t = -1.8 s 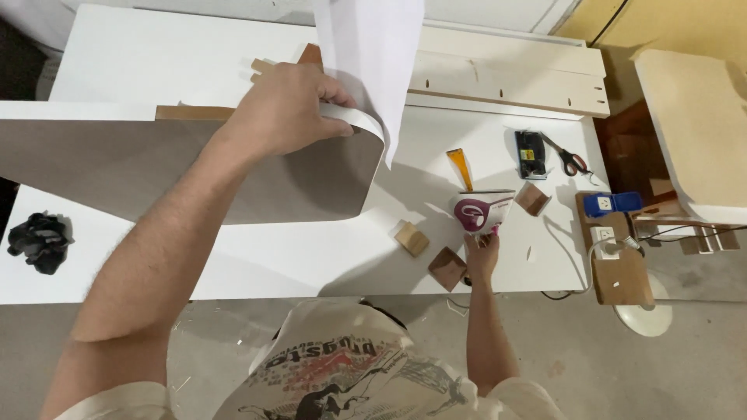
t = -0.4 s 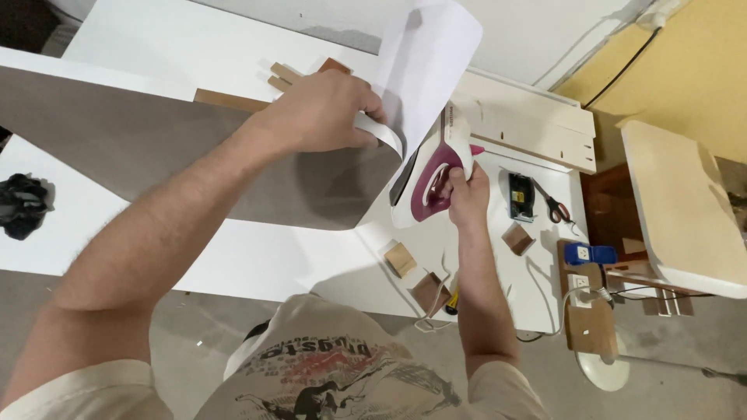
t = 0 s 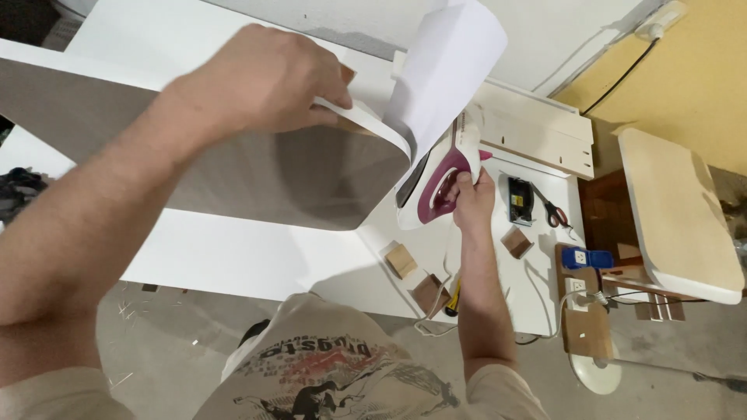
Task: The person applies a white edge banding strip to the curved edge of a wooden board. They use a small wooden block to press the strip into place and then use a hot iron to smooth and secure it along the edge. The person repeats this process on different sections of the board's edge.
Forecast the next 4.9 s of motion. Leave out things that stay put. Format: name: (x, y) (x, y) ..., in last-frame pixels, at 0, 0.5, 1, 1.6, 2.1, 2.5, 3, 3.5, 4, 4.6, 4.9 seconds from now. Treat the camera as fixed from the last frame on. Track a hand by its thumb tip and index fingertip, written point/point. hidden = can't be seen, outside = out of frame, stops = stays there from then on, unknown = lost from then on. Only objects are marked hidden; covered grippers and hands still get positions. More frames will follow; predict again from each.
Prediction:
white and purple clothes iron: (441, 175) (447, 177) (449, 183) (451, 188) (456, 180) (457, 175) (454, 168) (458, 159) (464, 147) (457, 152) (445, 161)
white edge banding strip: (364, 117) (327, 114) (322, 125) (271, 106) (269, 115) (275, 111) (278, 114) (279, 108) (280, 98) (257, 95) (253, 92)
left hand: (343, 122)/(326, 114) (251, 95)/(260, 92) (227, 117)/(236, 116) (368, 150)/(361, 155) (364, 140)/(339, 152) (365, 137)/(366, 142) (365, 137)/(368, 145) (370, 141)/(366, 145) (358, 130)/(362, 140) (340, 126)/(354, 131) (343, 128)/(341, 134)
right hand: (465, 170)/(460, 174) (471, 175)/(467, 179) (471, 187)/(468, 183) (475, 182)/(469, 186) (478, 179)/(472, 182) (482, 177)/(477, 184) (479, 170)/(476, 181) (490, 161)/(483, 164) (485, 146)/(489, 142) (480, 156)/(480, 159) (454, 150)/(465, 181)

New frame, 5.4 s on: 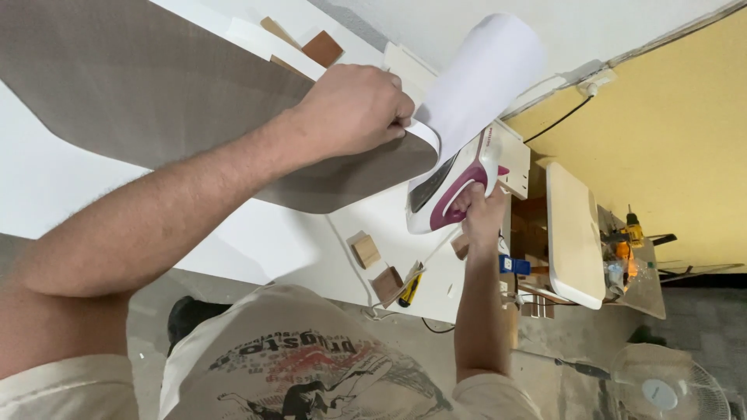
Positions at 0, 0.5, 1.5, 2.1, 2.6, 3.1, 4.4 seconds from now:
white and purple clothes iron: (458, 184) (455, 186) (455, 184) (461, 189) (475, 169) (483, 162) (477, 141)
white paper sheet: (481, 79) (481, 79) (477, 90) (469, 96) (428, 78) (409, 101) (398, 101)
white edge banding strip: (303, 63) (304, 66) (301, 63) (300, 59) (301, 58) (304, 58) (285, 51)
left hand: (395, 124)/(392, 129) (397, 127)/(387, 129) (401, 138)/(427, 111) (395, 123)/(421, 121) (385, 119)/(397, 122) (390, 120)/(391, 123) (375, 109)/(366, 115)
right hand: (476, 185)/(472, 197) (472, 193)/(470, 195) (478, 195)/(469, 201) (481, 187)/(480, 195) (493, 174)/(497, 186) (495, 159)/(506, 151) (489, 134)/(520, 143)

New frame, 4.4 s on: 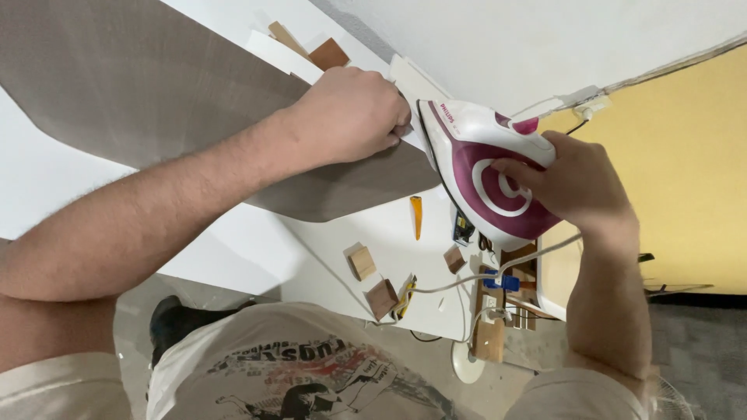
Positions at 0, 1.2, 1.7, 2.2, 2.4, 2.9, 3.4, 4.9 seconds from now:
white and purple clothes iron: (488, 170) (465, 206) (464, 205) (487, 169) (488, 166) (490, 158) (491, 170) (485, 179)
right hand: (501, 165)/(530, 175) (486, 197)/(481, 217) (484, 195)/(483, 218) (502, 168)/(509, 181) (501, 162)/(507, 166) (493, 155)/(545, 154) (503, 164)/(510, 166) (497, 179)/(500, 187)

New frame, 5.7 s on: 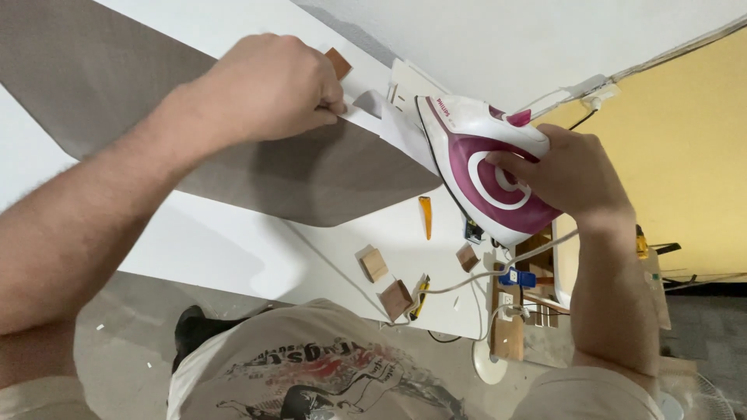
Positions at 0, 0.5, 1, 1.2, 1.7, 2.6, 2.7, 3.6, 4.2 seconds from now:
white and purple clothes iron: (488, 167) (485, 165) (469, 152) (460, 148) (470, 152) (474, 163) (470, 160) (442, 145) (411, 128)
white paper sheet: (403, 131) (403, 131) (403, 131) (403, 131) (403, 131) (391, 145) (386, 143) (349, 130) (349, 130)
white edge banding strip: (356, 117) (332, 108) (331, 107) (333, 107) (330, 105) (367, 129) (363, 127) (309, 105) (309, 100)
left hand: (327, 113)/(333, 119) (290, 100)/(291, 110) (298, 110)/(299, 108) (298, 99)/(289, 111) (296, 94)/(276, 112) (366, 129)/(353, 138) (362, 128)/(350, 136) (275, 87)/(250, 109) (285, 90)/(262, 109)
right hand: (494, 157)/(523, 166) (489, 161)/(534, 167) (469, 145)/(523, 149) (465, 139)/(516, 146) (479, 144)/(521, 153) (469, 161)/(533, 170) (464, 161)/(531, 163) (444, 137)/(494, 152) (413, 124)/(482, 125)

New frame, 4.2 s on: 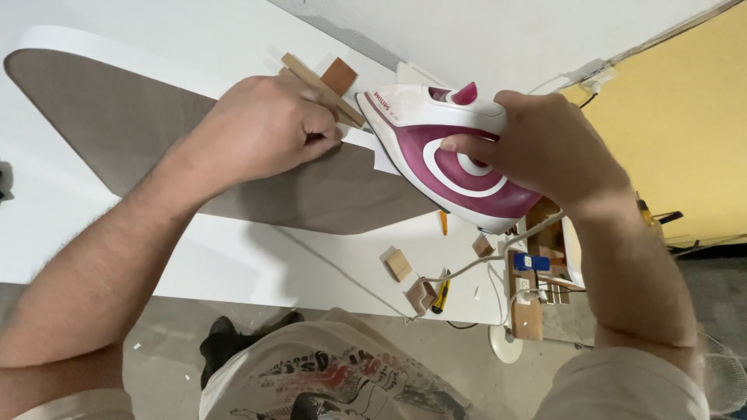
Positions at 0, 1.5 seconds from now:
white paper sheet: (385, 159) (368, 145)
white edge banding strip: (355, 136) (339, 129)

